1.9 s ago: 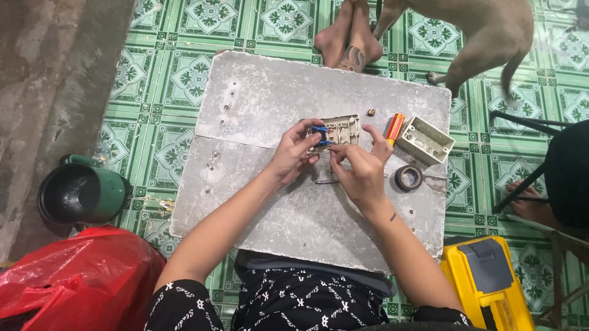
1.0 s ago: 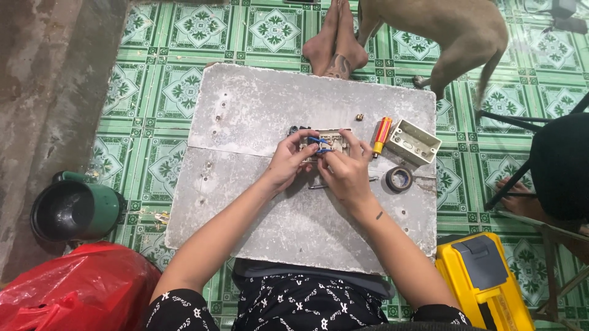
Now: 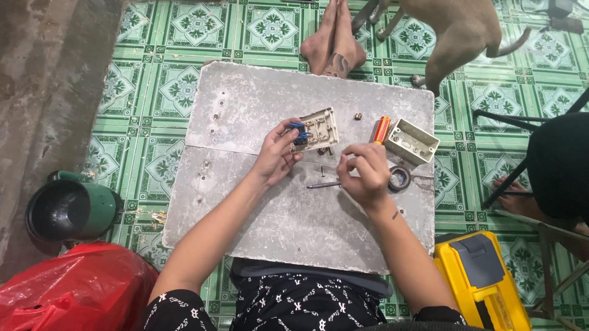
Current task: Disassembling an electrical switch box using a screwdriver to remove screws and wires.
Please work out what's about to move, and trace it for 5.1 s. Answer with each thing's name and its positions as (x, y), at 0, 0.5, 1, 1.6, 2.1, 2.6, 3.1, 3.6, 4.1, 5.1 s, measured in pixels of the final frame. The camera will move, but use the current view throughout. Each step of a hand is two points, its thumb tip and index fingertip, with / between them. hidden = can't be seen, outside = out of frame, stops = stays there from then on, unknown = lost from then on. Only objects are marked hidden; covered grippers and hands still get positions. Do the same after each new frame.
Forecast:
beige switch plate with blue wires: (314, 131) (309, 127) (309, 127) (308, 129) (308, 127) (309, 128) (320, 139) (321, 140) stops
metal screwdriver shaft: (337, 183) (333, 184) (328, 183) (348, 162) (397, 150) (385, 150) (369, 161) (364, 165) (354, 163) (352, 157)
left hand: (298, 132)/(301, 122) (293, 129)/(294, 116) (292, 130)/(294, 117) (292, 130)/(294, 118) (291, 130)/(293, 118) (291, 130)/(293, 118) (305, 138)/(309, 127) stops
right hand: (342, 155)/(347, 174) (326, 187)/(329, 180) (324, 185)/(330, 181) (339, 161)/(334, 157) (383, 149)/(375, 137) (385, 142)/(354, 150) (349, 162)/(344, 164) (368, 169)/(356, 174) (357, 164)/(352, 162) (358, 157)/(362, 160)

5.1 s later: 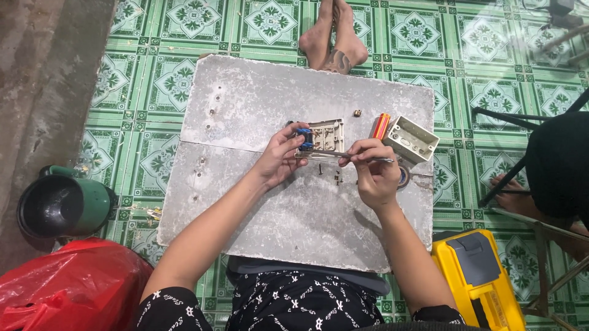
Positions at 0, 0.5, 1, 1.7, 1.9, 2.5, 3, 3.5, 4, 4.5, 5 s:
right hand: (356, 154)/(360, 158) (352, 154)/(360, 158) (352, 154)/(364, 154) (356, 153)/(365, 156) (355, 154)/(365, 156) (372, 154)/(356, 149) (358, 153)/(356, 149) (362, 150)/(362, 149) (354, 154)/(361, 155) stops

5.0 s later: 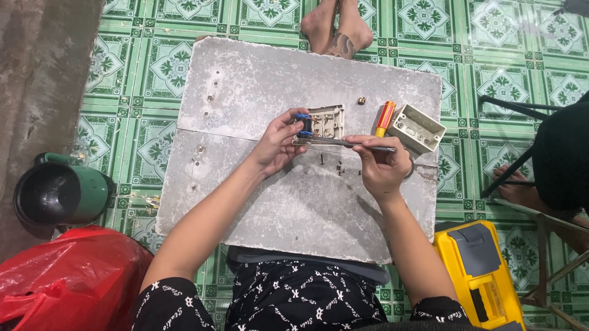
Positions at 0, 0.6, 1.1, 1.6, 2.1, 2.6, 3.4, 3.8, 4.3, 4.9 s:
left hand: (301, 124)/(307, 113) (303, 124)/(308, 113) (305, 126)/(309, 114) (305, 127)/(310, 114) (304, 125)/(309, 113) (305, 125)/(310, 115) (306, 130)/(314, 114) (309, 133)/(315, 113) (309, 128)/(313, 113) (307, 125)/(312, 114)
right hand: (354, 144)/(364, 147) (354, 143)/(363, 146) (354, 143)/(362, 148) (352, 141)/(362, 147) (352, 142)/(358, 149) (355, 137)/(373, 145) (359, 136)/(372, 143) (360, 135)/(381, 134) (367, 133)/(380, 136) (361, 136)/(379, 123)

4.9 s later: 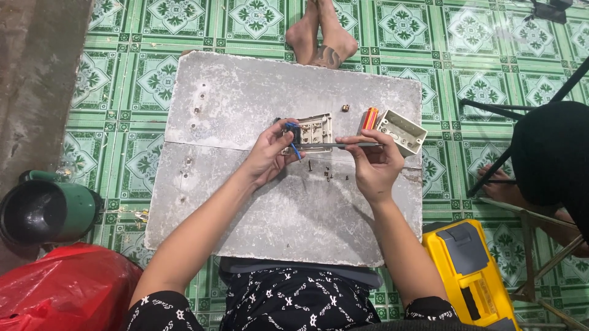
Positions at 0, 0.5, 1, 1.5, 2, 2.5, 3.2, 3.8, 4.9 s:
beige switch plate with blue wires: (310, 133) (310, 135) (312, 138) (317, 145) (318, 144) (321, 145) (323, 144) (324, 145) (301, 125)
metal screwdriver shaft: (342, 144) (342, 144) (343, 144) (373, 148) (364, 165) (363, 148) (360, 149) (358, 148) (362, 152)
left hand: (293, 134)/(298, 122) (295, 135)/(300, 124) (298, 138)/(302, 125) (302, 142)/(307, 130) (304, 142)/(308, 128) (309, 147)/(312, 131) (310, 149)/(313, 133) (310, 149)/(313, 133) (287, 129)/(289, 114)
right hand: (345, 143)/(361, 130) (352, 142)/(366, 133) (357, 142)/(371, 131) (391, 143)/(415, 141) (363, 165)/(353, 167) (314, 158)/(314, 153) (311, 161)/(313, 156) (309, 165)/(313, 158) (329, 157)/(330, 151)

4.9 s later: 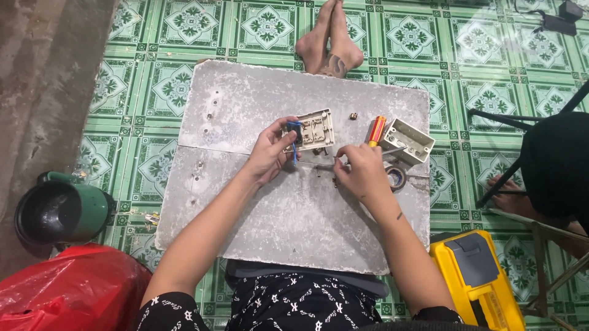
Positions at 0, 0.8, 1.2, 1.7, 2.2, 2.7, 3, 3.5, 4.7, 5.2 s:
beige switch plate with blue wires: (310, 131) (323, 141) (322, 141) (329, 152) (327, 150) (310, 130) (312, 133) (313, 135) stops
metal screwdriver shaft: (370, 159) (360, 159) (359, 159) (369, 157) (375, 158) (379, 156) (384, 159) (378, 165) (360, 176) (360, 176)
left hand: (297, 135)/(298, 121) (310, 143)/(312, 130) (310, 143)/(312, 130) (318, 152)/(322, 140) (312, 148)/(318, 138) (291, 130)/(296, 120) (296, 133)/(299, 121) (297, 136)/(301, 124) stops
right hand: (337, 163)/(337, 157) (314, 168)/(315, 163) (319, 169)/(316, 161) (327, 166)/(323, 155) (334, 154)/(334, 143) (344, 156)/(343, 156) (351, 154)/(349, 149) (392, 157)/(376, 158) (334, 188)/(333, 180) (339, 185)/(338, 178)

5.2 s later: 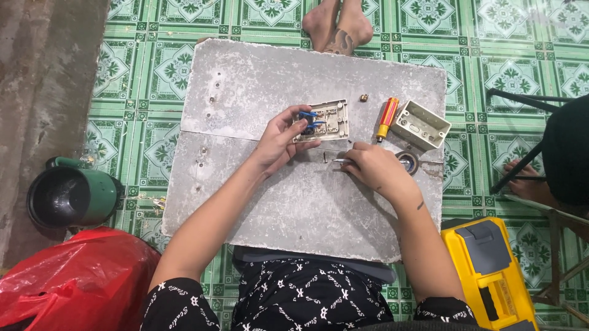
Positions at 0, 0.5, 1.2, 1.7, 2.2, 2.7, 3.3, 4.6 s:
beige switch plate with blue wires: (323, 121) (326, 125) (335, 133) (338, 134) (339, 134) (335, 131) (327, 126) (329, 130)
metal screwdriver shaft: (370, 161) (367, 166) (354, 165) (348, 160) (348, 161) (358, 162) (371, 146) (359, 157)
left hand: (306, 122)/(311, 109) (309, 124)/(315, 111) (321, 133)/(326, 121) (324, 135)/(327, 123) (325, 135)/(327, 124) (322, 132)/(325, 121) (311, 125)/(316, 115) (307, 126)/(316, 117)
right hand: (348, 170)/(347, 163) (339, 167)/(335, 163) (328, 157)/(326, 154) (334, 154)/(330, 152) (337, 157)/(331, 153) (339, 151)/(333, 148) (374, 142)/(360, 134) (362, 162)/(370, 161)

